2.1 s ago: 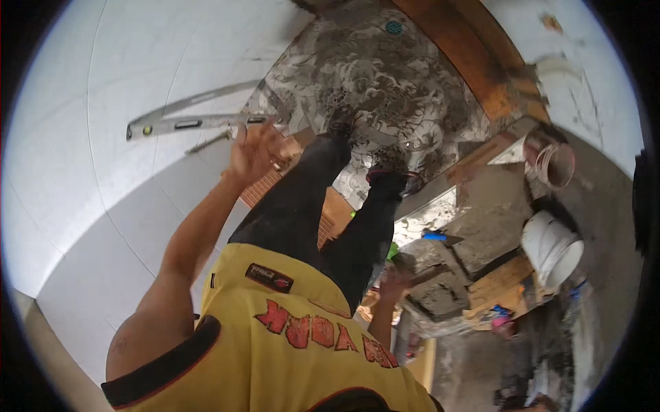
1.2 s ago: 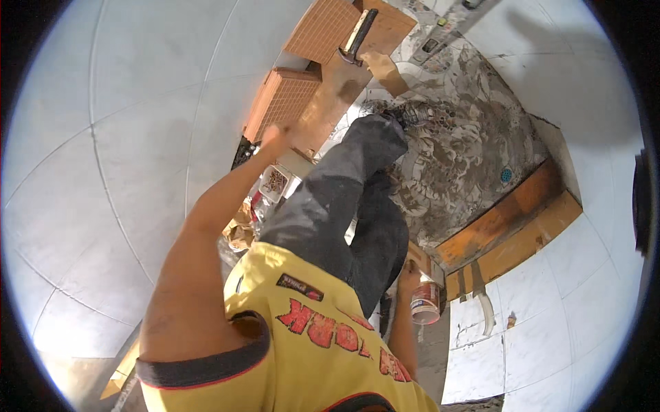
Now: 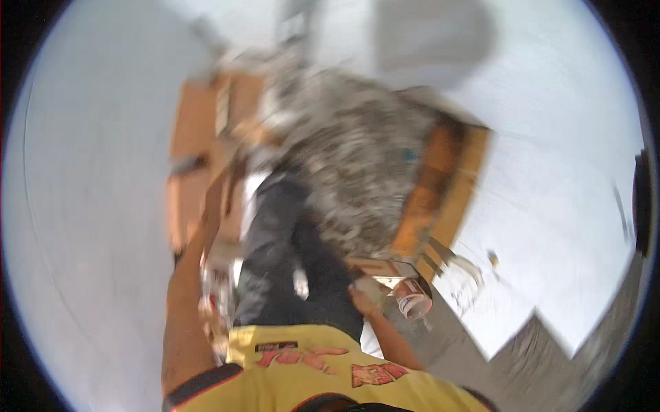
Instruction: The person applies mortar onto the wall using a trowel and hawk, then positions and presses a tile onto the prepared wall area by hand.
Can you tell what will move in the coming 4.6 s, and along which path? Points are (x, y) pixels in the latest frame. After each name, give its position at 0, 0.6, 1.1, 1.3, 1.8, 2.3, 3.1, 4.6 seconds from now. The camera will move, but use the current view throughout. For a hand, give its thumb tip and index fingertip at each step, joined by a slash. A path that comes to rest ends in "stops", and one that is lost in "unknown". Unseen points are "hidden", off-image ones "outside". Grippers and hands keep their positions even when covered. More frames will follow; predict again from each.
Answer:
white marbled ceramic tile: (231, 180) (389, 223) (462, 360) (444, 393) outside outside outside hidden
left hand: (211, 213)/(208, 216) (350, 218)/(349, 203) (472, 316)/(477, 340) (419, 166)/(437, 182) (478, 264)/(462, 261) (553, 392)/(535, 390) (494, 397)/(495, 387) unknown
right hand: (350, 288)/(349, 290) (417, 300)/(405, 278) (427, 376)/(433, 364) (411, 399)/(415, 397) outside outside outside unknown

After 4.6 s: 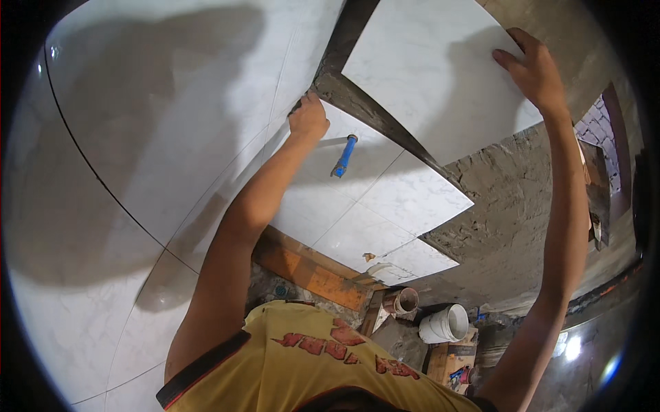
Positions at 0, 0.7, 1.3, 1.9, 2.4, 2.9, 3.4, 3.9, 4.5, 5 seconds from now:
white marbled ceramic tile: (438, 74) (386, 88) (383, 81) (376, 78) (390, 76) (398, 79) (383, 65) (384, 67) (394, 70) (394, 71)
left hand: (323, 118)/(312, 94) (333, 101)/(333, 103) (334, 97)/(333, 99) (330, 96)/(329, 99) (340, 98)/(338, 100) (336, 99)/(333, 101) (332, 95)/(330, 97) outside outside outside
right hand: (498, 51)/(500, 32) (430, 46)/(439, 26) (421, 45)/(428, 27) (416, 41)/(426, 22) (428, 47)/(435, 31) (421, 46)/(433, 29) (418, 39)/(427, 21) (420, 44)/(423, 26) stops

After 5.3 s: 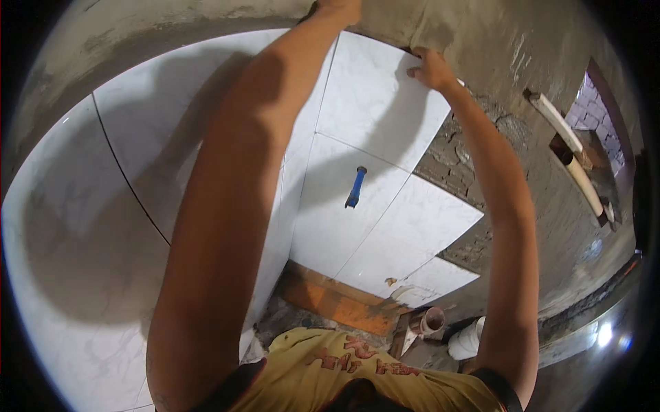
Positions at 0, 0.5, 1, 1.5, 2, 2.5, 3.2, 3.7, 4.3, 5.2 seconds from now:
white marbled ceramic tile: (382, 99) (403, 98) (399, 105) (389, 102) (388, 101) (391, 106) (383, 109) (390, 111) (385, 103) (386, 102)
left hand: (348, 13)/(344, 18) (527, 202)/(533, 198) (386, 37)/(382, 37) (367, 39)/(364, 37) (358, 40)/(358, 33) (364, 39)/(358, 33) (359, 40)/(358, 29) (362, 40)/(358, 33) (347, 30)/(354, 24) (347, 32)/(353, 24)
right hand: (410, 71)/(412, 51) (435, 74)/(439, 55) (427, 76)/(430, 55) (419, 74)/(421, 55) (436, 70)/(443, 54) (440, 120)/(447, 121) (434, 123)/(437, 120) (439, 123)/(440, 120) (420, 155)/(421, 151) (419, 153)/(419, 153)

